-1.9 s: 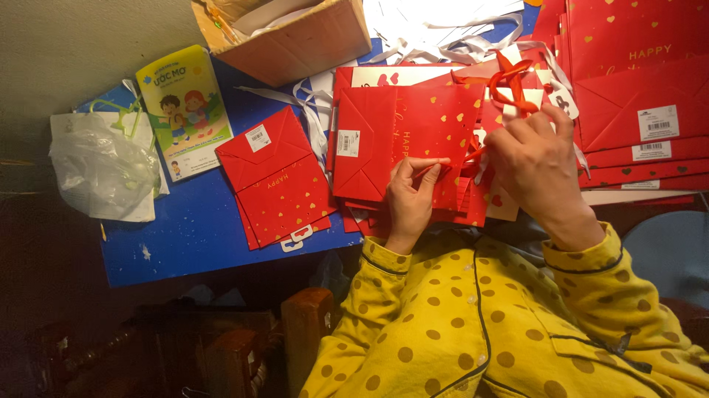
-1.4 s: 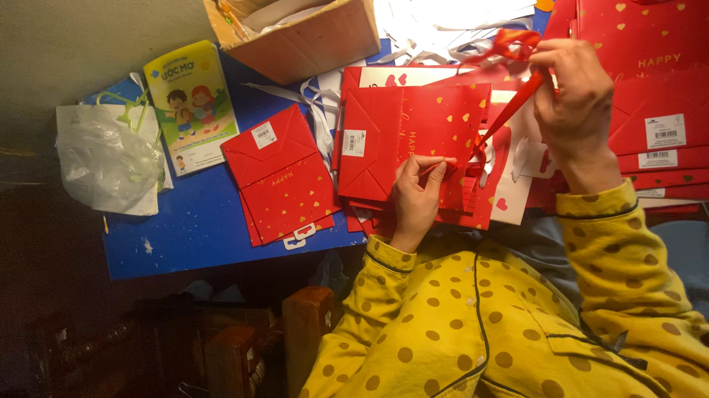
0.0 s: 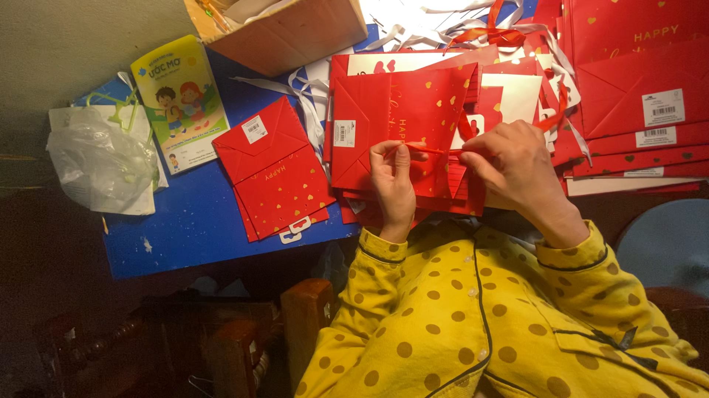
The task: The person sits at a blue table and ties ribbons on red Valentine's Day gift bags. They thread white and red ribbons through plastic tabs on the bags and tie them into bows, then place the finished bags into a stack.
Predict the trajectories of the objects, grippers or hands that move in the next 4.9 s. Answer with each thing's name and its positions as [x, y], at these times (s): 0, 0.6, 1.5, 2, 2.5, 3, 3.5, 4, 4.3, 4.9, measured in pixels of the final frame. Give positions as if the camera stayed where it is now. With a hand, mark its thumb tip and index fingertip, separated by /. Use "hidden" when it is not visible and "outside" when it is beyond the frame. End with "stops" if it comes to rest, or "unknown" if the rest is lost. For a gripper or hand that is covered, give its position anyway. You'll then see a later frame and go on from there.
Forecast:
red ribbon: [458, 151] [462, 153] [446, 149] [431, 147] [428, 146] [420, 144] [414, 147] [405, 146] [403, 137] [401, 145]
left hand: [403, 147]/[401, 144] [446, 157]/[439, 152] [449, 155]/[441, 150] [437, 151]/[435, 145] [433, 152]/[436, 145] [424, 148]/[423, 142] [410, 147]/[410, 139] [418, 150]/[423, 142] [422, 151]/[425, 144] [406, 152]/[417, 155]

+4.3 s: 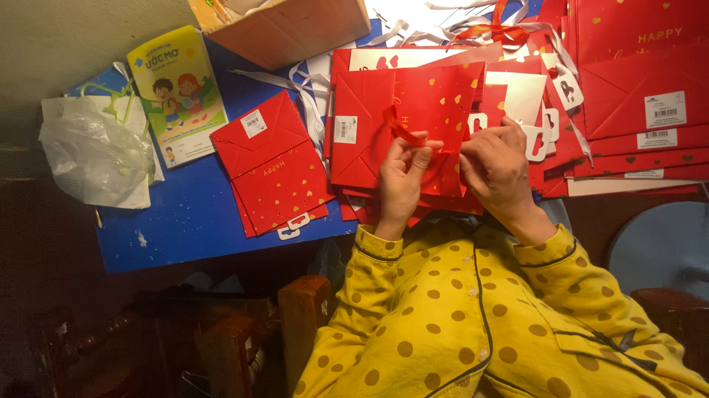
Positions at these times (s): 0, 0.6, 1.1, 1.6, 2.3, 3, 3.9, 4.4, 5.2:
red gift bag with gold hearts: [403, 128] [404, 130] [405, 128] [411, 130] [410, 149] [408, 160] stops
red ribbon: [405, 134] [404, 141] [431, 157] [423, 154] [434, 178] [437, 180] [433, 189] stops
left hand: [424, 148]/[428, 141] [409, 149]/[419, 152] [417, 164]/[425, 160] [371, 133]/[383, 137] [415, 116]/[418, 117] [451, 137]/[448, 143] [446, 127]/[446, 133] [451, 125]/[448, 133] [449, 128]/[452, 137]
right hand: [459, 157]/[463, 149] [455, 157]/[461, 153] [461, 155]/[471, 149] [465, 158]/[476, 149] [478, 173]/[484, 164] [476, 150]/[469, 121] [477, 155]/[463, 128] [468, 133]/[465, 123] [477, 128]/[475, 112]

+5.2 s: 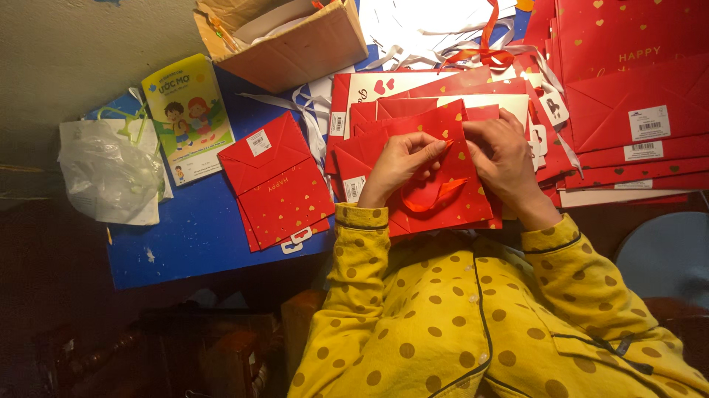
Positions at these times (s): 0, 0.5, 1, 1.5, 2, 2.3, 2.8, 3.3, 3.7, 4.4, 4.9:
red ribbon: [430, 202] [430, 200] [431, 198] [433, 195] [437, 188] [438, 186] [441, 179] [447, 172] [447, 164] [448, 162] [442, 160]
left hand: [441, 143]/[444, 151] [441, 147]/[445, 153] [445, 151]/[448, 154] [445, 150]/[447, 154] [444, 148]/[448, 151] [443, 147]/[447, 151] [445, 148]/[448, 146] [444, 149]/[446, 138] [440, 146]/[443, 131] [441, 161]/[447, 147] [429, 155]/[435, 141]
right hand: [467, 142]/[464, 128] [478, 130]/[477, 131] [479, 131]/[478, 133] [479, 131]/[479, 131] [473, 137]/[474, 117] [470, 140]/[471, 132] [470, 141]/[471, 127] [480, 133]/[481, 120] [472, 143]/[474, 134] [470, 145]/[465, 133] [465, 148]/[463, 138]

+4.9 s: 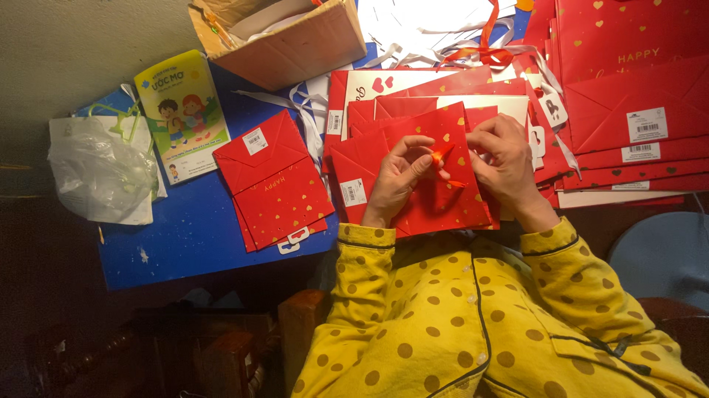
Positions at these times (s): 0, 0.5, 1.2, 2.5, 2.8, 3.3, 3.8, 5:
red gift bag with gold hearts: [407, 176] [407, 176] [402, 174] [411, 161] [416, 159] [474, 212] stops
red gift bag with gold hearts: [273, 178] [273, 178] [273, 178] [273, 178] [273, 178] [273, 178] [255, 169] [384, 136]
red ribbon: [440, 161] [442, 162] [461, 151] [440, 218] [474, 149] stops
left hand: [427, 158]/[434, 144] [431, 158]/[436, 144] [470, 165]/[442, 132] [441, 179]/[445, 149] [472, 175]/[467, 122] [364, 187]/[360, 167] [327, 188]/[290, 174] [426, 209]/[420, 170]
right hand: [464, 151]/[462, 141] [467, 146]/[470, 142] [495, 125]/[496, 123] [455, 217]/[438, 209] [499, 183]/[484, 155] [381, 243]/[353, 215] [327, 249]/[306, 236] [458, 178]/[450, 140]

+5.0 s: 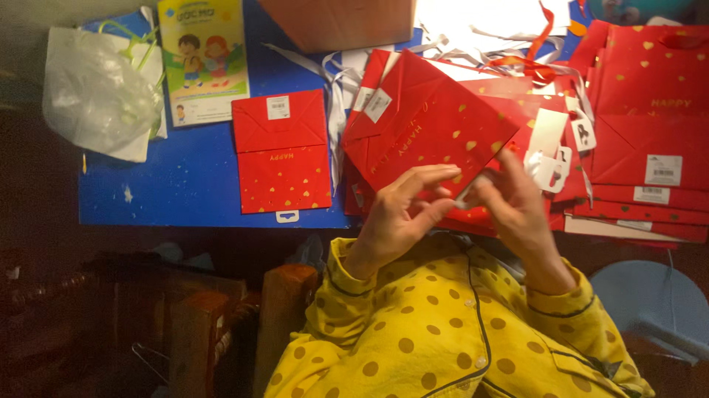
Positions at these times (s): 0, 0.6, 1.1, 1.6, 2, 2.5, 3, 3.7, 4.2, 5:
red gift bag with gold hearts: [427, 127] [432, 145] [424, 145] [430, 147] [431, 146] [427, 149] stops
red ribbon: [532, 63] [532, 63] [526, 50] [534, 65] [549, 114] [543, 119] [534, 123] [529, 136] [522, 145] [521, 152]
left hand: [454, 205]/[456, 167] [484, 175]/[481, 152] [477, 170]/[472, 155] [479, 172]/[475, 161] [468, 169]/[465, 160] [463, 174]/[468, 160] [467, 182]/[470, 176] [455, 175]/[452, 148] [459, 177]/[456, 158] [463, 176]/[462, 175]
right hand: [480, 184]/[480, 145] [534, 89]/[527, 74] [479, 78]/[477, 66] [531, 85]/[523, 82] [492, 165]/[496, 161] [482, 183]/[486, 176] [478, 185]/[483, 178] stops

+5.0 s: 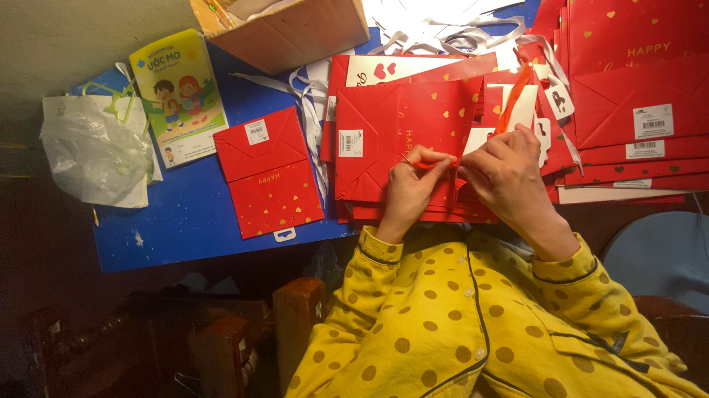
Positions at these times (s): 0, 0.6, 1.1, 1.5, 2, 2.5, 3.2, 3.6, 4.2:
red ribbon: [502, 124] [444, 164] [416, 154] [416, 155] [418, 155] [419, 160] [411, 153] [420, 156] [411, 155]
left hand: [445, 161]/[444, 160] [449, 168]/[452, 162] [441, 162]/[442, 147] [447, 169]/[450, 165] [451, 169]/[449, 145] [455, 172]/[454, 166] [447, 161]/[441, 148] [456, 175]/[454, 154] [454, 170]/[451, 168]
right hand: [462, 172]/[467, 163] [463, 173]/[468, 164] [463, 172]/[467, 165] [464, 169]/[469, 166] [471, 170]/[469, 162] [474, 170]/[470, 159] [476, 169]/[468, 153] [485, 161]/[466, 154] [480, 164]/[473, 154]

